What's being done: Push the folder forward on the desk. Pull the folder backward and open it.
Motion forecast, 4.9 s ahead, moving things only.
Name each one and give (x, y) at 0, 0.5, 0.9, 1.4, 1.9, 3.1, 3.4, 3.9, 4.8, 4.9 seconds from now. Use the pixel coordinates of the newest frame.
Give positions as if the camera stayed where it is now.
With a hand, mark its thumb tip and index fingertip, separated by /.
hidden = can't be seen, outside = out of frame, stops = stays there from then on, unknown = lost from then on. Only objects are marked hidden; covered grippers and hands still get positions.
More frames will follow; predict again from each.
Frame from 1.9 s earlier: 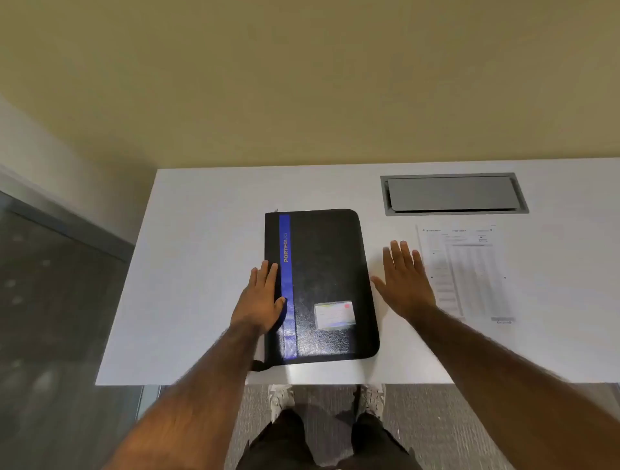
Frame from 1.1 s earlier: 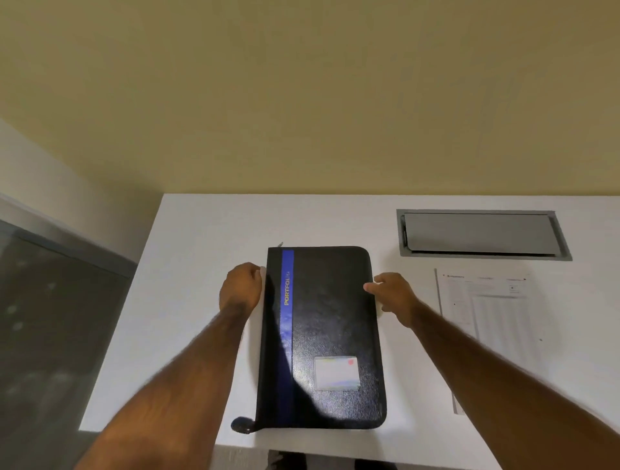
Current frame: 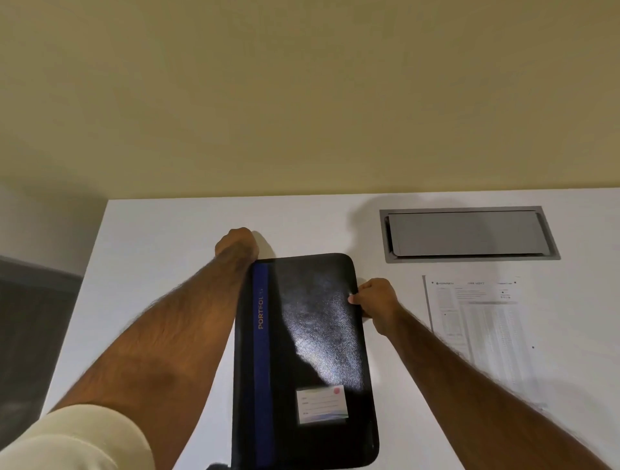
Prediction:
left hand: (251, 256)/(243, 247) (255, 252)/(251, 243) (260, 253)/(253, 243) (295, 246)/(294, 239) (368, 252)/(358, 248) (332, 251)/(333, 250) (332, 252)/(336, 252) (367, 385)/(338, 331) outside/(280, 408) outside/(279, 408)
right hand: (350, 302)/(354, 299) (346, 298)/(354, 297) (347, 297)/(356, 298) (350, 298)/(355, 299) (350, 296)/(357, 291) (370, 292)/(362, 294) (378, 343)/(370, 345) (385, 367)/(377, 367) (383, 411)/(385, 418) (386, 428)/(385, 439)

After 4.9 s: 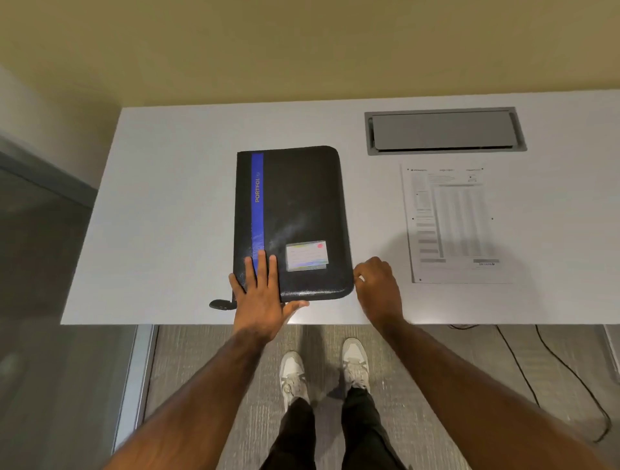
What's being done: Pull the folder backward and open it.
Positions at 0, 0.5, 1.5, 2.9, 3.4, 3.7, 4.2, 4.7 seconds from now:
black zip folder with blue stripe: (293, 223) (292, 222) (289, 222) (289, 221) (267, 217) (240, 220) (222, 229) (225, 228)
left hand: (306, 298)/(270, 256) (306, 297)/(270, 257) (327, 302)/(313, 309) (230, 316)/(201, 298) (207, 235)/(226, 229) (167, 212)/(164, 179) (91, 243)/(94, 232) (151, 268)/(130, 248)
right hand: (358, 269)/(357, 280) (334, 307)/(331, 307) (342, 277)/(343, 278) (335, 269)/(341, 277) (236, 258)/(248, 265) (177, 264)/(179, 253) (302, 281)/(306, 267) (304, 282)/(313, 257)

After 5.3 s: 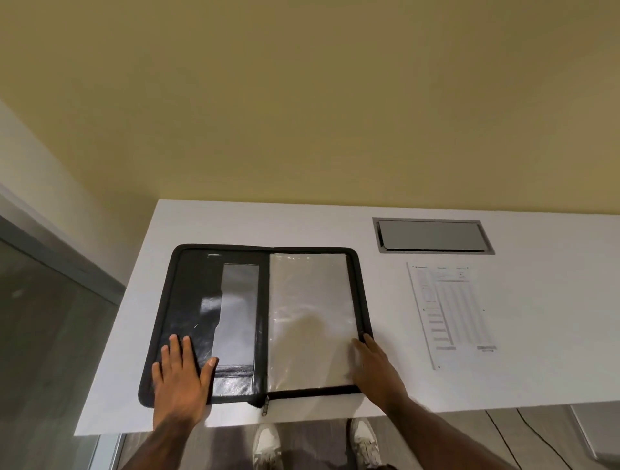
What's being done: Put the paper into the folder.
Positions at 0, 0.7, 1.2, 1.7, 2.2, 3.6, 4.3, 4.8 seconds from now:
printed white paper sheets: (455, 313) (455, 313) (455, 313) (461, 310) (461, 309) (503, 264) (490, 254) (387, 246)
left hand: (214, 356)/(188, 336) (428, 320)/(398, 281) (437, 339)/(421, 291) (435, 338)/(420, 291) (440, 335)/(422, 290) (490, 262)/(485, 250) (468, 253)/(461, 243) (328, 237)/(328, 241)
right hand: (356, 367)/(354, 340) (468, 310)/(468, 288) (468, 295)/(466, 264) (457, 276)/(461, 263) (485, 305)/(477, 298) (515, 273)/(522, 259) (505, 266)/(508, 250) (412, 242)/(406, 240)

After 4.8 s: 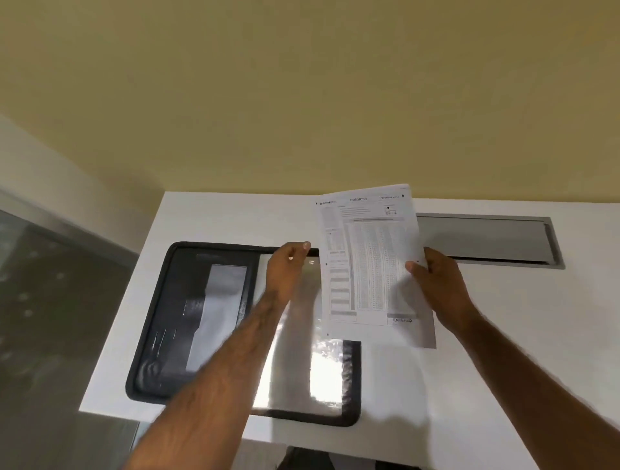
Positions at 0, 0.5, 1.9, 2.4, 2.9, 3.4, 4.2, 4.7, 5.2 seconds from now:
printed white paper sheets: (373, 266) (353, 231) (273, 210) (279, 213) (284, 216) (290, 230) (299, 253) (300, 264) (295, 302)
left hand: (304, 247)/(307, 251) (277, 271)/(281, 271) (310, 261)/(312, 267) (320, 260)/(323, 267) (321, 251)/(325, 254) (317, 240)/(323, 243) (313, 202)/(306, 208) (312, 208)/(303, 215) (305, 229)/(298, 245)
right hand: (408, 262)/(400, 259) (390, 232)/(380, 224) (300, 202)/(299, 197) (306, 206)/(303, 201) (310, 210)/(308, 207) (319, 233)/(315, 229) (329, 256)/(327, 249) (338, 262)/(332, 258) (336, 256)/(333, 253)

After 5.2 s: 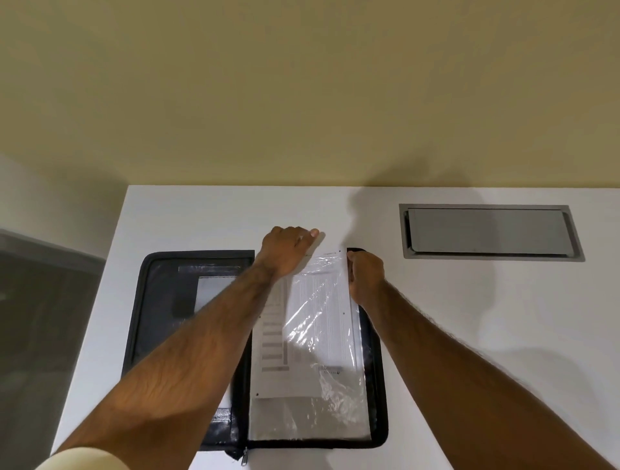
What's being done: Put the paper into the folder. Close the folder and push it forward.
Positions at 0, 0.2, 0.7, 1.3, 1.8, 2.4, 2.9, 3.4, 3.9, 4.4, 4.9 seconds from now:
black zip folder with blue stripe: (250, 345) (250, 345) (250, 345) (250, 345) (250, 345) (255, 340) (244, 355) (237, 386) (311, 363) (318, 337) (317, 333)
printed white paper sheets: (304, 318) (307, 336) (308, 350) (308, 355) (308, 355) (308, 355) (308, 355) (308, 355) (308, 355) hidden hidden
left hand: (311, 232)/(302, 249) (313, 245)/(303, 265) (306, 279)/(289, 253) (288, 366)/(269, 329) (175, 403)/(153, 391) (138, 407)/(122, 404) (64, 389)/(109, 388) outside/(119, 407) (267, 457)/(276, 413) (286, 461)/(267, 400) (269, 439)/(264, 393)
right hand: (346, 259)/(344, 257) (347, 257)/(342, 258) (349, 264)/(342, 263) (363, 351)/(368, 327) (365, 379)/(371, 348) (304, 422)/(309, 388) (170, 443)/(190, 401) (97, 459)/(140, 384) (291, 430)/(303, 378) (389, 417)/(389, 394) (382, 413)/(385, 390)

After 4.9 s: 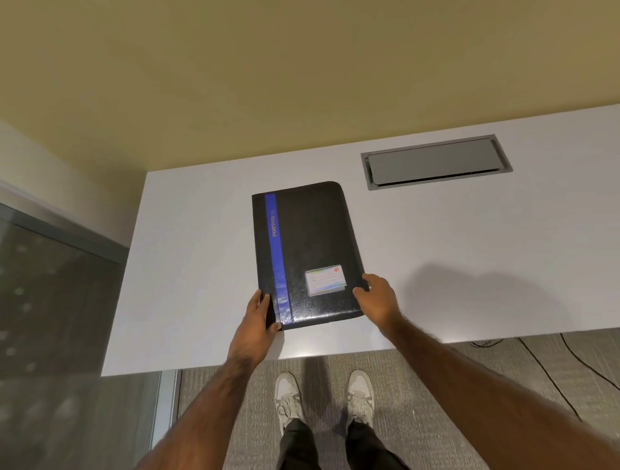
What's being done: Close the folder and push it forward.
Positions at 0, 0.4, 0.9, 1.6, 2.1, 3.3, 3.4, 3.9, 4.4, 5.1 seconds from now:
left hand: (274, 324)/(267, 294) (247, 352)/(254, 336) (257, 343)/(264, 340) (249, 342)/(261, 336) (247, 338)/(256, 339) (250, 334)/(255, 333) (253, 336)/(259, 337) (251, 335)/(255, 336) (251, 325)/(248, 310) (339, 308)/(343, 278)
right hand: (357, 288)/(361, 278) (340, 323)/(335, 328) (259, 349)/(265, 349) (251, 343)/(256, 344) (271, 337)/(274, 343) (341, 327)/(345, 319) (332, 330)/(338, 321) (327, 319)/(329, 328) (365, 311)/(363, 317) (374, 293)/(374, 297)

